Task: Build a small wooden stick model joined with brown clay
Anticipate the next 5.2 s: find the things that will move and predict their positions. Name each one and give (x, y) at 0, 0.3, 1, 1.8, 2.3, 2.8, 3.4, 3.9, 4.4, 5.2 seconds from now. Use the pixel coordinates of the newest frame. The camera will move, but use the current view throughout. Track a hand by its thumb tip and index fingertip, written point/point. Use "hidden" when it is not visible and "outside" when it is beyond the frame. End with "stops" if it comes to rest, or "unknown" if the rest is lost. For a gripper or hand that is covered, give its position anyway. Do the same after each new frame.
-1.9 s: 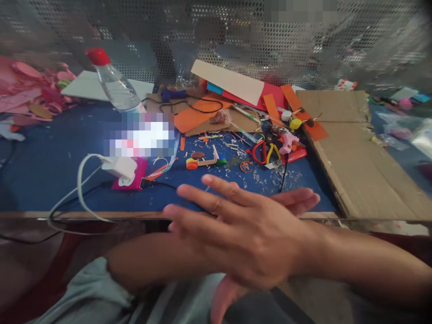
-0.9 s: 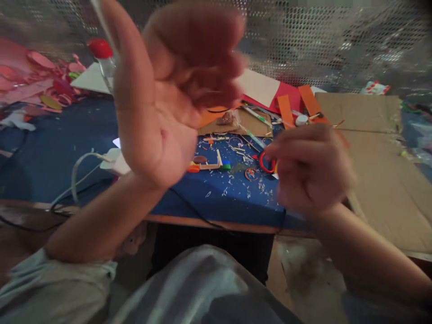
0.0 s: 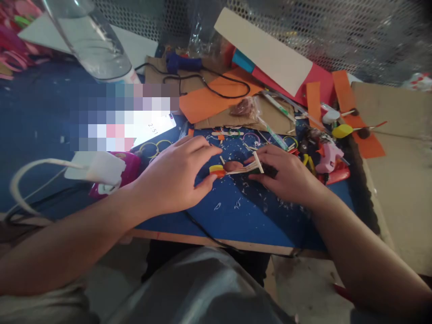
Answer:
wooden stick model with colored bottle caps: (242, 168) (244, 170) (242, 170) (240, 169) (240, 167) (242, 164) (255, 150) (260, 139) (273, 128) (253, 152)
left hand: (214, 173)/(223, 154) (218, 172)/(225, 161) (214, 159)/(216, 166) (223, 177)/(216, 169) (218, 174)/(215, 181) (201, 164)/(196, 166) (226, 169)/(222, 181) (208, 120)/(163, 161) (215, 163)/(207, 176) (242, 162)/(233, 177)
right hand: (249, 173)/(245, 166) (250, 175)/(244, 166) (249, 174)/(245, 166) (249, 175)/(245, 165) (250, 173)/(247, 165) (252, 171)/(248, 163) (260, 161)/(261, 152) (265, 152)/(267, 144) (270, 146)/(275, 142) (253, 170)/(256, 157)

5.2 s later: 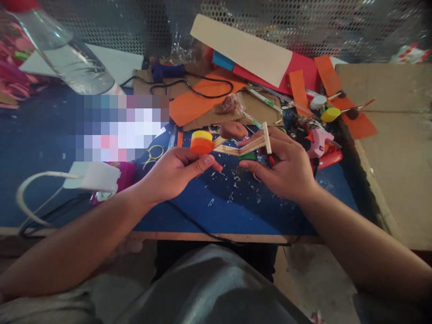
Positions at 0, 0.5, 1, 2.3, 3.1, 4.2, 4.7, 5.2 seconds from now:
wooden stick model with colored bottle caps: (234, 147) (256, 119) (251, 123) (233, 145) (231, 149) (210, 162) stops
left hand: (222, 157)/(218, 172) (219, 166)/(216, 180) (200, 154)/(204, 122) (189, 129)/(188, 120) unknown
right hand: (235, 164)/(238, 151) (252, 142)/(257, 134) (250, 143)/(256, 136) (238, 160)/(244, 150) (239, 161)/(240, 151) (247, 153)/(246, 137) (232, 273)/(198, 239) outside

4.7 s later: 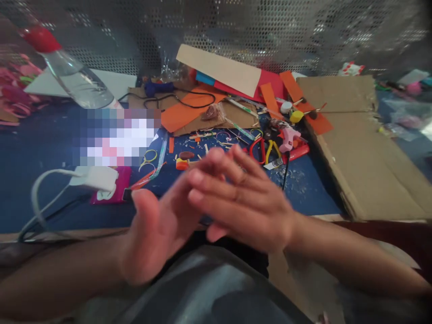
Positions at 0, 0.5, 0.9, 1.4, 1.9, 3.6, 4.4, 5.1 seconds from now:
right hand: (209, 224)/(183, 199) outside/(119, 283) outside/(116, 307) outside/(148, 229) outside/(113, 285) outside (211, 275)/(182, 218) (241, 147)/(240, 117)

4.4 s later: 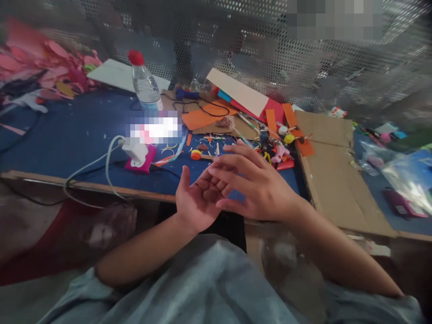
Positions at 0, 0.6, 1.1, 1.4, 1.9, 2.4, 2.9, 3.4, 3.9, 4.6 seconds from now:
left hand: (187, 164)/(221, 165) (209, 96)/(231, 104) unknown
right hand: (213, 210)/(203, 175) (244, 143)/(246, 127) (228, 146)/(227, 140) (230, 148)/(229, 141) (229, 146)/(225, 147) (226, 150)/(227, 154) (229, 147)/(228, 152) (232, 153)/(228, 146) (229, 170)/(225, 156) (227, 172)/(223, 159)

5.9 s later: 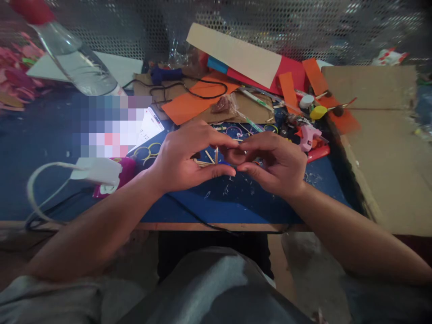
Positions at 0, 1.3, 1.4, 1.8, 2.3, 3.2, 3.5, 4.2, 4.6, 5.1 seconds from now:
wooden stick model with colored bottle caps: (209, 160) (209, 160) (209, 160) (209, 160) (209, 163) (215, 163) stops
small piece of brown clay: (236, 157) (238, 156) (239, 156) (235, 154) (231, 161) (232, 159) (232, 160) (232, 160) (232, 160) (227, 161)
left hand: (240, 177)/(240, 150) (237, 166)/(240, 148) (237, 168)/(241, 149) (233, 170)/(232, 141) (210, 166)/(208, 165) (211, 162)/(214, 167) stops
right hand: (235, 171)/(236, 152) (239, 172)/(243, 150) (238, 173)/(241, 150) (227, 168)/(227, 150) (223, 170)/(224, 161) (223, 171)/(221, 155) (222, 171)/(221, 161) (222, 169)/(221, 162) (223, 169)/(221, 159) (238, 164)/(227, 166)

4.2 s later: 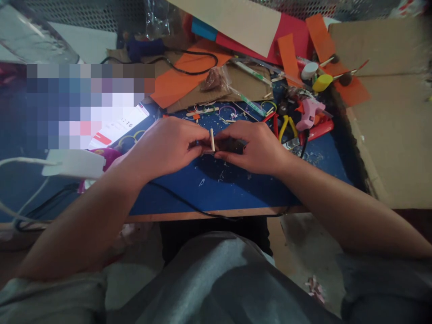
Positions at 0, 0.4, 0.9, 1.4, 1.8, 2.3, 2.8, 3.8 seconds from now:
small piece of brown clay: (225, 144) (225, 144) (219, 145) (219, 145) (220, 145) (219, 143) stops
left hand: (203, 146)/(208, 152) (202, 145)/(207, 152) (203, 146)/(209, 151) (203, 146)/(209, 152) (202, 146)/(209, 152) (205, 146)/(209, 148) (209, 149)/(219, 139) (210, 145)/(218, 139)
right hand: (214, 155)/(213, 147) (215, 155)/(213, 143) (232, 148)/(219, 151) (231, 148)/(219, 153) (231, 145)/(221, 152) (227, 150)/(217, 134) (222, 151)/(210, 116) (221, 153)/(209, 115)

